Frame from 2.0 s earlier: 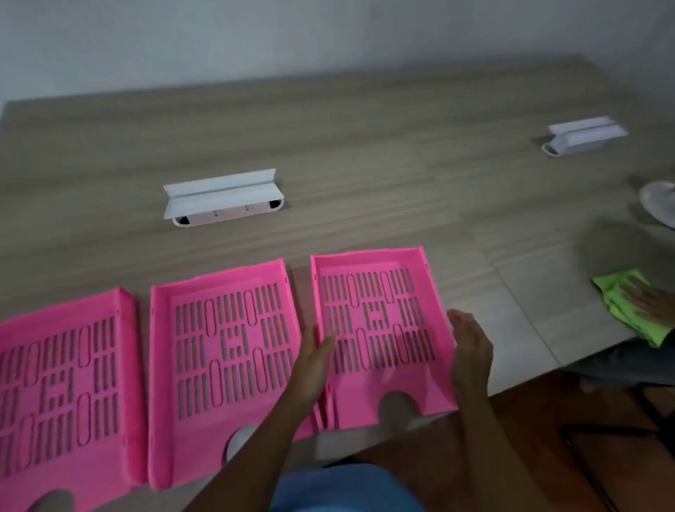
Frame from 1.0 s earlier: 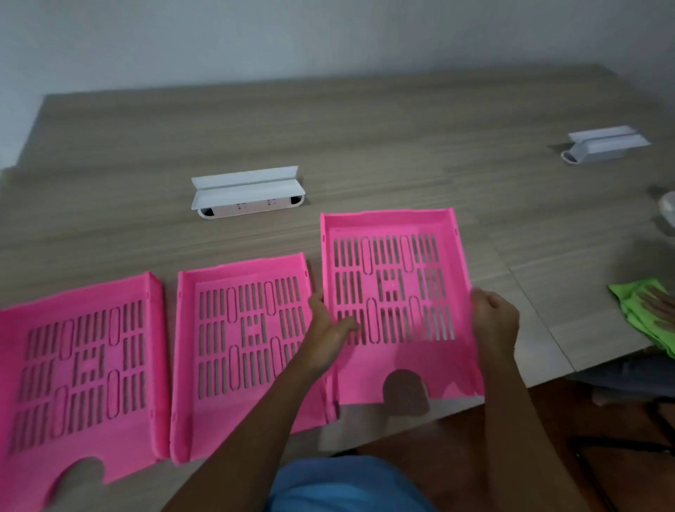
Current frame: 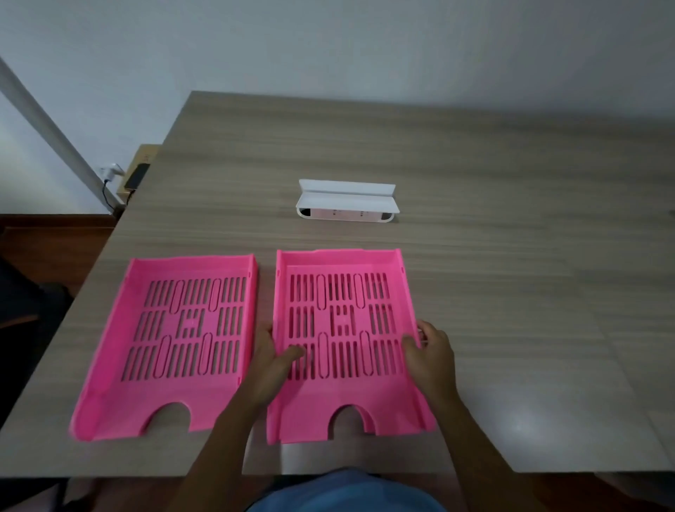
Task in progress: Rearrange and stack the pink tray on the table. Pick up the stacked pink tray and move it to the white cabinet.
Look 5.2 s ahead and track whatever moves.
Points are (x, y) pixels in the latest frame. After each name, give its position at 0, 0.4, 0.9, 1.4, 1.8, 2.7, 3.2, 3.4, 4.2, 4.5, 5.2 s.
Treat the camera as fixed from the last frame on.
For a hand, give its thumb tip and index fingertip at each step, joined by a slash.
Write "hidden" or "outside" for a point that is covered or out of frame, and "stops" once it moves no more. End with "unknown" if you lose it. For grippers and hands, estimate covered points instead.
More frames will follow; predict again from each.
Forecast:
pink slotted plastic tray: (184, 338) (184, 338) (184, 338) (184, 338) (184, 338) (172, 301) (319, 309) (353, 320) (349, 321) (349, 322) (326, 338)
left hand: (309, 338)/(282, 313) (309, 337)/(285, 302) (307, 330)/(277, 293) (231, 322)/(215, 294) (126, 332)/(113, 310) (60, 316)/(53, 313) (254, 308)/(252, 281) (301, 320)/(296, 297) (289, 303)/(283, 294) (298, 311)/(309, 314) (272, 353)/(281, 345)
right hand: (407, 334)/(405, 325) (402, 339)/(402, 327) (404, 338)/(406, 319) (313, 323)/(321, 293) (203, 339)/(224, 303) (209, 303)/(237, 265) (378, 321)/(384, 300) (421, 326)/(424, 318) (414, 314)/(417, 303) (403, 312)/(388, 314) (377, 317)/(367, 312)

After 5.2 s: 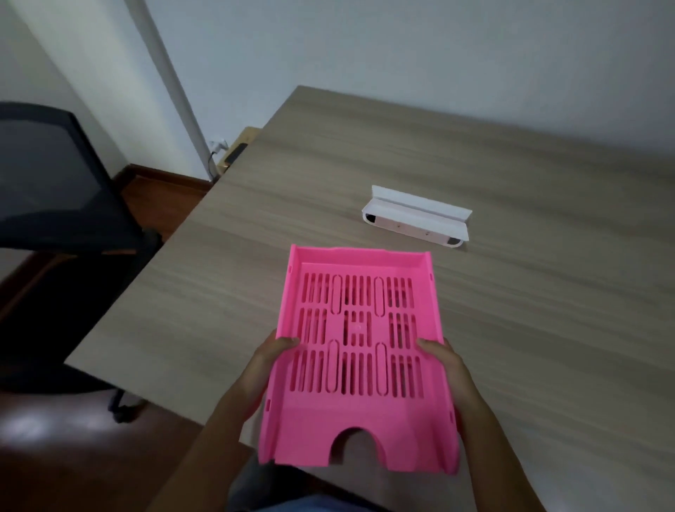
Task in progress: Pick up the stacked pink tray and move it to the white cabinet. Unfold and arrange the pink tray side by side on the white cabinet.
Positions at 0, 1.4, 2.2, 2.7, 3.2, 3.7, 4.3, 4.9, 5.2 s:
pink slotted plastic tray: (358, 346) outside hidden hidden hidden hidden outside outside outside
left hand: (300, 343)/(312, 338) outside unknown
right hand: (413, 344)/(405, 335) outside outside unknown

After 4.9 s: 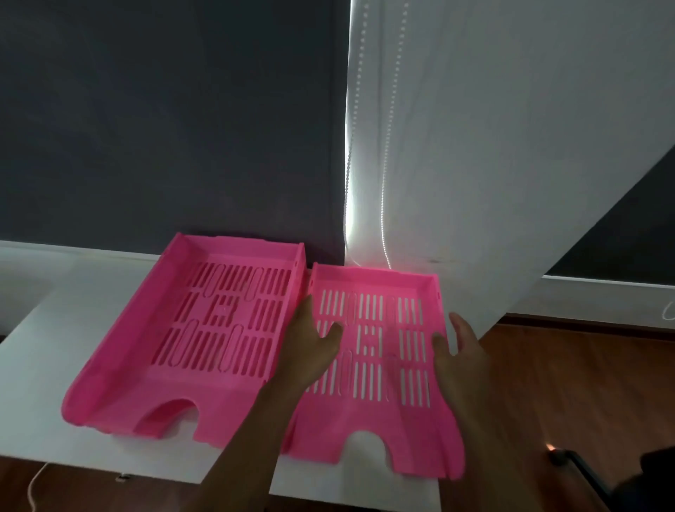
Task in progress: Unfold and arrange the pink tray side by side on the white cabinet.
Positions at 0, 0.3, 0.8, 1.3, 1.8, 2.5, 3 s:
pink slotted plastic tray: (216, 325) (216, 325) (253, 327) (221, 312) (112, 334) (132, 340) (132, 340)
left hand: (341, 320)/(311, 292) (298, 294)/(280, 266) (144, 284)/(147, 270) (55, 271)/(74, 261) outside (98, 313)/(97, 292) (159, 330)/(157, 292)
right hand: (438, 335)/(449, 314) (375, 313)/(384, 288) (268, 306)/(294, 286) (188, 304)/(195, 278) (52, 325)/(109, 300) (166, 313)/(192, 283) (279, 356)/(308, 327)

